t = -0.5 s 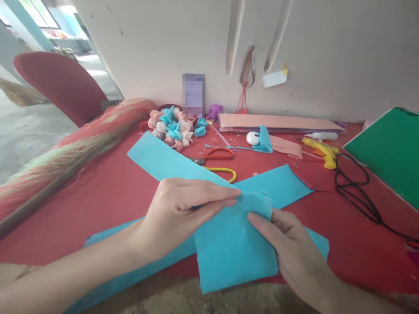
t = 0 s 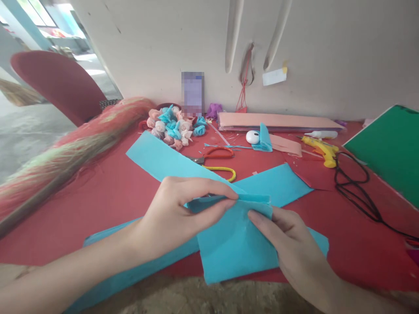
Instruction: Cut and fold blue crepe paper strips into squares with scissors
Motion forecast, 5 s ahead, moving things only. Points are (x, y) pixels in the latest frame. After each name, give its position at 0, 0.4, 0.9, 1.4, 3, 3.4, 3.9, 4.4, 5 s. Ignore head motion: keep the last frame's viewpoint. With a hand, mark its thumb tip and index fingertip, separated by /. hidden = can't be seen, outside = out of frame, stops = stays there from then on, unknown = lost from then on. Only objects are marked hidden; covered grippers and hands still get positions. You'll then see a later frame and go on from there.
small folded blue crepe paper piece: (236, 237) (234, 231) (237, 230) (240, 233) (240, 230) (239, 223) (229, 230) (233, 253) (253, 197)
left hand: (228, 199)/(237, 204) (229, 201)/(234, 208) (231, 209)/(240, 216) (232, 209)/(243, 216) (232, 207)/(244, 207) (230, 199)/(235, 194) (232, 201)/(237, 194) (242, 227)/(245, 190) (234, 216)/(235, 183)
right hand: (243, 212)/(243, 234) (250, 213)/(248, 241) (257, 207)/(248, 211) (257, 209)/(250, 212) unknown

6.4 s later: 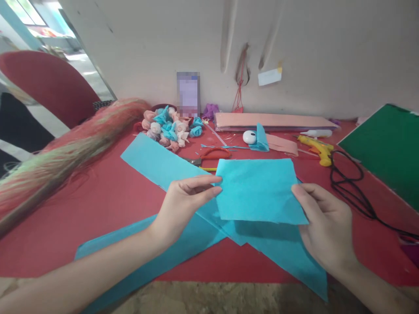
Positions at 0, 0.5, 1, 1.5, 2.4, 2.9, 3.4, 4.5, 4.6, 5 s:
small folded blue crepe paper piece: (259, 191) (259, 191) (265, 207) (256, 259) (253, 241) (254, 232) (253, 235) stops
left hand: (222, 190)/(221, 180) (221, 187)/(218, 183) (225, 195)/(228, 167) (233, 237)/(245, 180) (235, 215)/(209, 230) (233, 214)/(201, 228) (245, 236)/(257, 225) (225, 217)/(237, 237) (224, 216)/(234, 238) (221, 222)/(229, 251)
right hand: (290, 187)/(290, 197) (291, 190)/(291, 198) (296, 176)/(280, 191) (240, 219)/(267, 228) (247, 207)/(269, 225) (259, 193)/(250, 202) (260, 206)/(248, 204) (270, 217)/(264, 231) (270, 218)/(265, 234) (273, 220)/(274, 240)

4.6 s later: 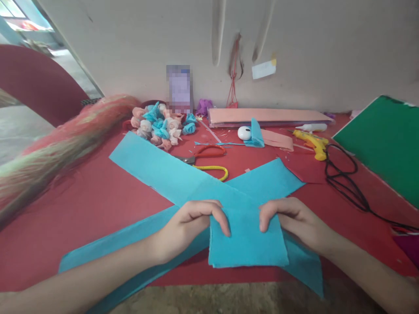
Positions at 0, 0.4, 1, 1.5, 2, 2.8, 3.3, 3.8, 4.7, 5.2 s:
small folded blue crepe paper piece: (247, 235) (249, 237) (240, 221) (237, 220) (239, 217) (246, 210) (236, 262) (253, 306) (237, 298) (264, 253)
left hand: (217, 217)/(227, 240) (214, 224)/(222, 254) (211, 213)/(220, 235) (214, 213)/(220, 235) (209, 218)/(227, 224) (212, 195)/(215, 207) (232, 240)/(211, 252) (249, 285)/(224, 299) (249, 273)/(212, 279) (246, 264)/outside
right hand: (265, 217)/(260, 234) (268, 219)/(269, 240) (256, 228)/(243, 220) (251, 227)/(246, 231) (250, 224)/(235, 212) (261, 213)/(244, 198) (267, 261)/(253, 265) (276, 289)/outside (235, 267)/(246, 286) (260, 216)/(264, 225)

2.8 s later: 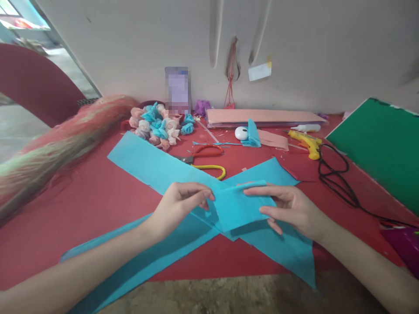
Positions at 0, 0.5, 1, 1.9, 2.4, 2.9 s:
small folded blue crepe paper piece: (242, 207) (233, 255) (247, 294) (233, 289) (259, 246) (267, 170)
left hand: (210, 193)/(212, 204) (229, 235)/(208, 246) (244, 275)/(221, 289) (245, 266)/(209, 272) (242, 257)/outside (220, 223)/(211, 238)
right hand: (256, 208)/(241, 195) (261, 253)/(249, 257) (270, 278)/(292, 311) (231, 260)/(242, 278) (255, 211)/(259, 221) (284, 156)/(275, 158)

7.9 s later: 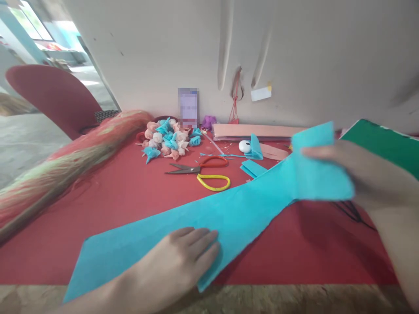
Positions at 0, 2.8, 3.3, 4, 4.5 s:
long blue crepe paper strip: (275, 188) (237, 218) (233, 222) stops
left hand: (210, 263)/(216, 249) (221, 302)/(229, 295) (254, 182)/(266, 179) (227, 190)/(236, 191) (201, 237)/(219, 234)

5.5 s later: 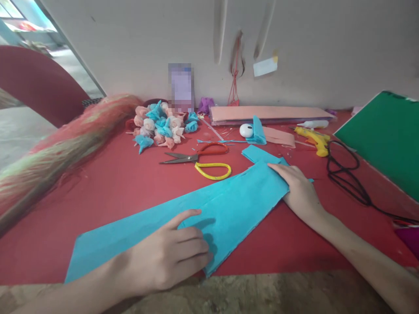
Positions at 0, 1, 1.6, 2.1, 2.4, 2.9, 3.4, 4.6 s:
long blue crepe paper strip: (239, 209) (238, 210) (239, 206) (242, 203) (235, 216) (234, 219) (234, 219) (234, 208)
left hand: (204, 257)/(212, 260) (205, 267)/(216, 268) (208, 236)/(224, 239) (222, 224)/(229, 224) (251, 188)/(250, 191) (259, 185)/(265, 172) (264, 188)/(275, 176) (262, 188)/(282, 169)
right hand: (280, 180)/(267, 165) (284, 183)/(263, 167) (274, 202)/(264, 168) (275, 190)/(265, 168) (273, 190)/(263, 169) (279, 197)/(271, 173) (302, 191)/(293, 192) (272, 186)/(285, 185)

